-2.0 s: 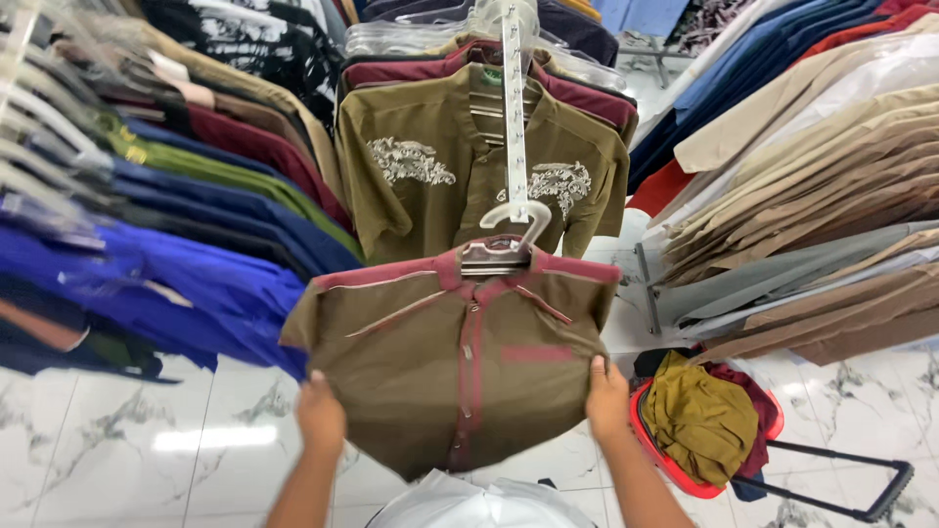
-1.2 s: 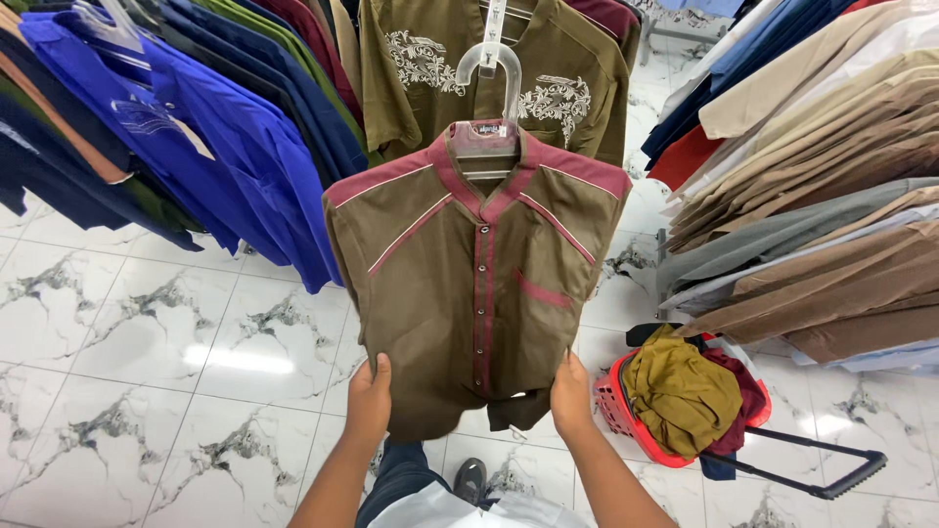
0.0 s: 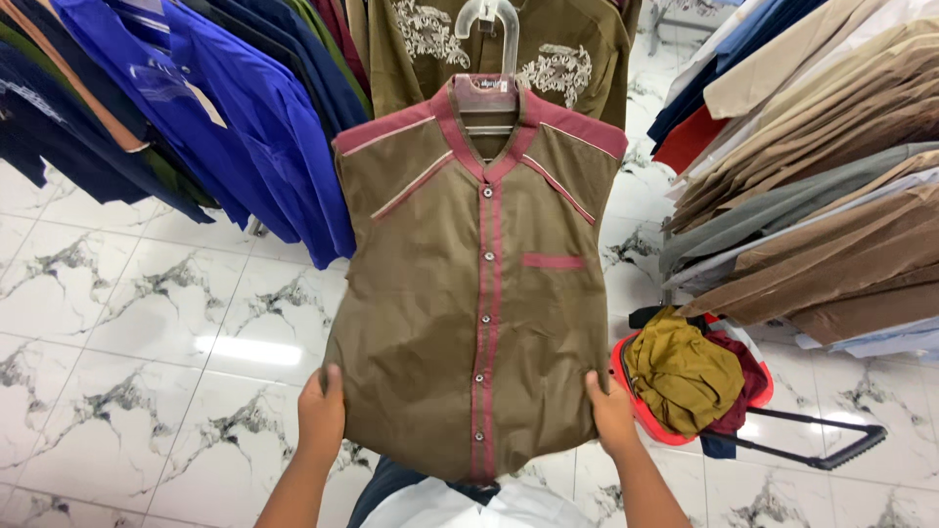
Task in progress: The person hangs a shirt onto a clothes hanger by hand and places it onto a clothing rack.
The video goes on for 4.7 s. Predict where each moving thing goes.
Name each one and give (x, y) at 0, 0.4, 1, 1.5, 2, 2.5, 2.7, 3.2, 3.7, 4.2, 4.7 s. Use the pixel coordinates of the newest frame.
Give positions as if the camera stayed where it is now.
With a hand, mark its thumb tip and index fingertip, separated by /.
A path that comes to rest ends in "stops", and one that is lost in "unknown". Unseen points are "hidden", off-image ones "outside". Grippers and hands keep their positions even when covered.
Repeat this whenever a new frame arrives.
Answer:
olive shirt with maroon trim on a clear hanger: (481, 290) (473, 288) (474, 296) (438, 281) (394, 249) (378, 258) (389, 255) (368, 260) (360, 259) (383, 283) (420, 287)
left hand: (336, 369)/(348, 368) (349, 422)/(360, 436) (341, 409)/(345, 417) (316, 463)/(331, 476) (235, 461)/(246, 474) (225, 480)/(242, 491) (221, 473)/(241, 481) (218, 481)/(236, 486) (204, 463)/(224, 474) (131, 516)/(153, 502) (232, 427)/(246, 436)
right hand: (587, 378)/(583, 380) (572, 408)/(566, 421) (600, 382)/(607, 409) (545, 271)/(559, 250) (285, 474)/(273, 465) (359, 205)/(373, 157) (293, 454)/(282, 442) (364, 217)/(385, 171) (354, 223)/(358, 221) (445, 314)/(442, 300) (490, 403)/(493, 402)

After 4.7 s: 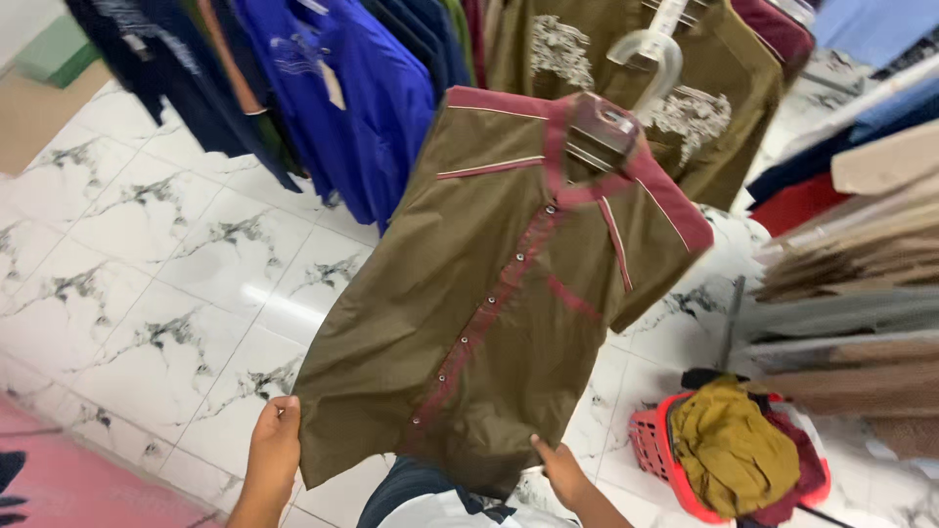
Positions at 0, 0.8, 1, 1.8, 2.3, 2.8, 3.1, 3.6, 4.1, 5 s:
olive shirt with maroon trim on a clear hanger: (491, 301) (619, 328) (612, 311) (590, 312) (596, 294) (562, 214) (567, 170) (565, 206) (548, 248) (546, 229)
left hand: (293, 397)/(302, 408) outside/(629, 498) (611, 462)/(613, 472) (620, 328)/(625, 325) (555, 470)/(557, 478) (464, 152)/(476, 116) (526, 107)/(547, 71) (489, 132)/(494, 127) (420, 175)/(418, 178) (436, 248)/(441, 239)
right hand: (533, 432)/(533, 429) (650, 514)/(646, 498) (639, 515)/(632, 502) (627, 508)/(618, 494) (637, 468)/(629, 463) (685, 331)/(701, 314) (651, 191)/(660, 170) (646, 219)/(667, 203) (705, 292)/(690, 291) (681, 293)/(673, 283)

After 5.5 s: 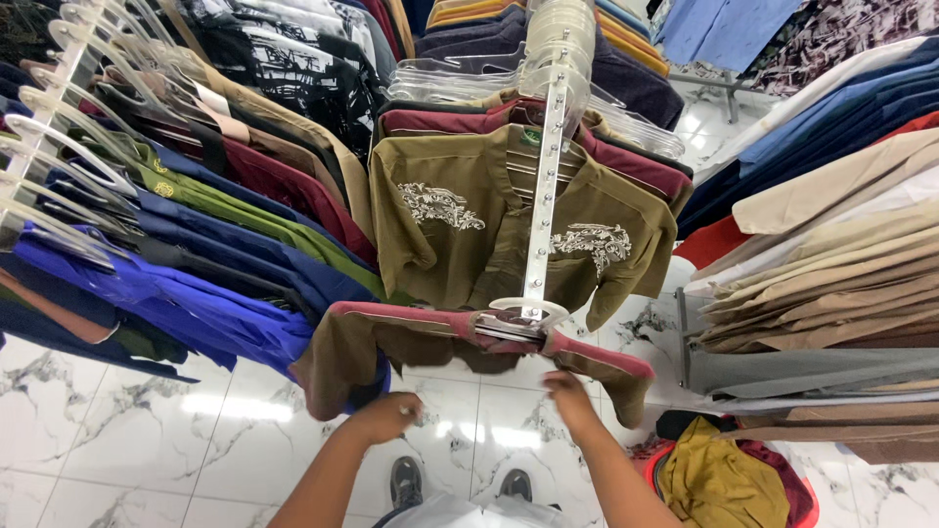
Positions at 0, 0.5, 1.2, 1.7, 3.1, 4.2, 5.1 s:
olive shirt with maroon trim on a clear hanger: (477, 349) (492, 349) (516, 335) (512, 357) (401, 406) (424, 382) (511, 365)
left hand: (425, 411)/(419, 399) (440, 399)/(445, 400) (393, 324)/(387, 318) (379, 372)/(384, 358) outside (130, 512)/(124, 494) (440, 373)/(443, 364)
right hand: (551, 380)/(548, 382) (514, 384)/(505, 375) (575, 351)/(582, 346) (586, 386)/(584, 367) (361, 467)/(374, 452) (560, 367)/(563, 354) (658, 413)/(684, 373)

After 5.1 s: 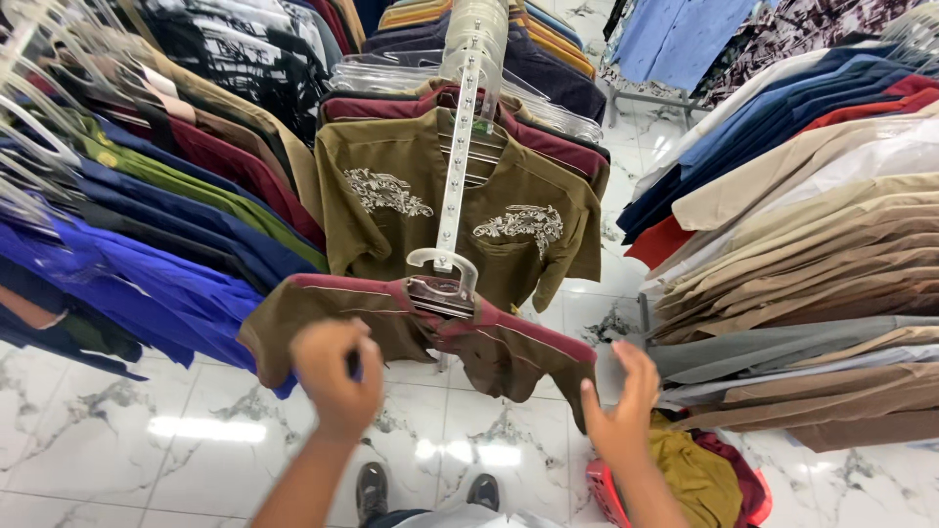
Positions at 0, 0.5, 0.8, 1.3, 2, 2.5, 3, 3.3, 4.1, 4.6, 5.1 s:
olive shirt with maroon trim on a clear hanger: (440, 334) (432, 349) (439, 366) (451, 391) (442, 368) (439, 354) (426, 340) (425, 343) (466, 391) (501, 292) (482, 226)
left hand: (371, 342)/(375, 334) (331, 312)/(335, 327) (338, 335)/(333, 357) (343, 342)/(346, 356) (324, 336)/(344, 335) (235, 373)/(231, 379) (262, 380)/(261, 391) (332, 304)/(334, 279) (372, 331)/(383, 313) (448, 94)/(453, 84) (457, 71)/(457, 71)
right hand: (584, 383)/(608, 346) (531, 322)/(524, 318) (538, 327)/(536, 323) (551, 351)/(566, 349) (540, 338)/(546, 326) (619, 417)/(614, 417) (598, 360)/(602, 326) (512, 322)/(513, 293) (573, 405)/(574, 415) (601, 263)/(596, 270) (567, 186)/(564, 188)

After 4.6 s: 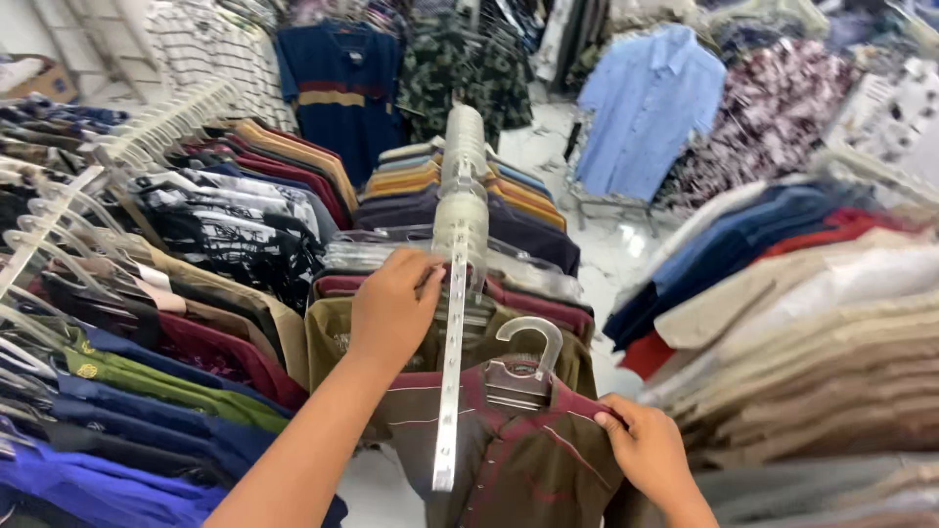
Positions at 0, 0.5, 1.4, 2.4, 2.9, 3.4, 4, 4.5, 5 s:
olive shirt with maroon trim on a clear hanger: (499, 447) (473, 374) (450, 389) (448, 377) (443, 386) stops
left hand: (436, 275)/(440, 264) (443, 253)/(443, 253) (322, 382)/(315, 359) (305, 435)/(284, 431) (325, 379)/(306, 385) (343, 374)/(344, 381) (365, 373)/(357, 383) (375, 400)/(373, 407) (388, 436)/(389, 441)
right hand: (599, 415)/(595, 420) (555, 334)/(551, 333) (552, 377)/(560, 367) (596, 427)/(613, 415) (561, 394)/(571, 402) (517, 379)/(520, 385) (530, 392)/(537, 397) (520, 410)/(517, 414) (502, 386)/(496, 376)

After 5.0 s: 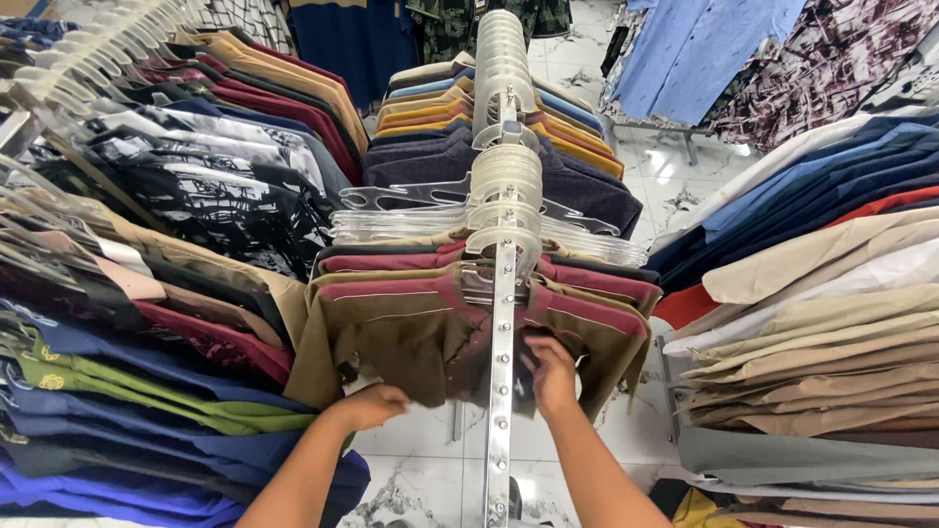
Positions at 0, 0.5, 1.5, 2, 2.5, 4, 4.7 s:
olive shirt with maroon trim on a clear hanger: (472, 345) (473, 340) (475, 362) (482, 373) (482, 371) (479, 364) (531, 375)
left hand: (412, 401)/(413, 403) (416, 381)/(407, 386) (394, 308)/(374, 256) (398, 300)/(384, 253) (389, 311)/(378, 255) (388, 266)/(360, 213) (514, 288)/(462, 259)
right hand: (532, 350)/(527, 339) (520, 381)/(516, 375) (591, 355)/(611, 310) (595, 391)/(608, 365) (618, 380)/(628, 380) (590, 336)/(612, 287) (614, 269)/(596, 251)

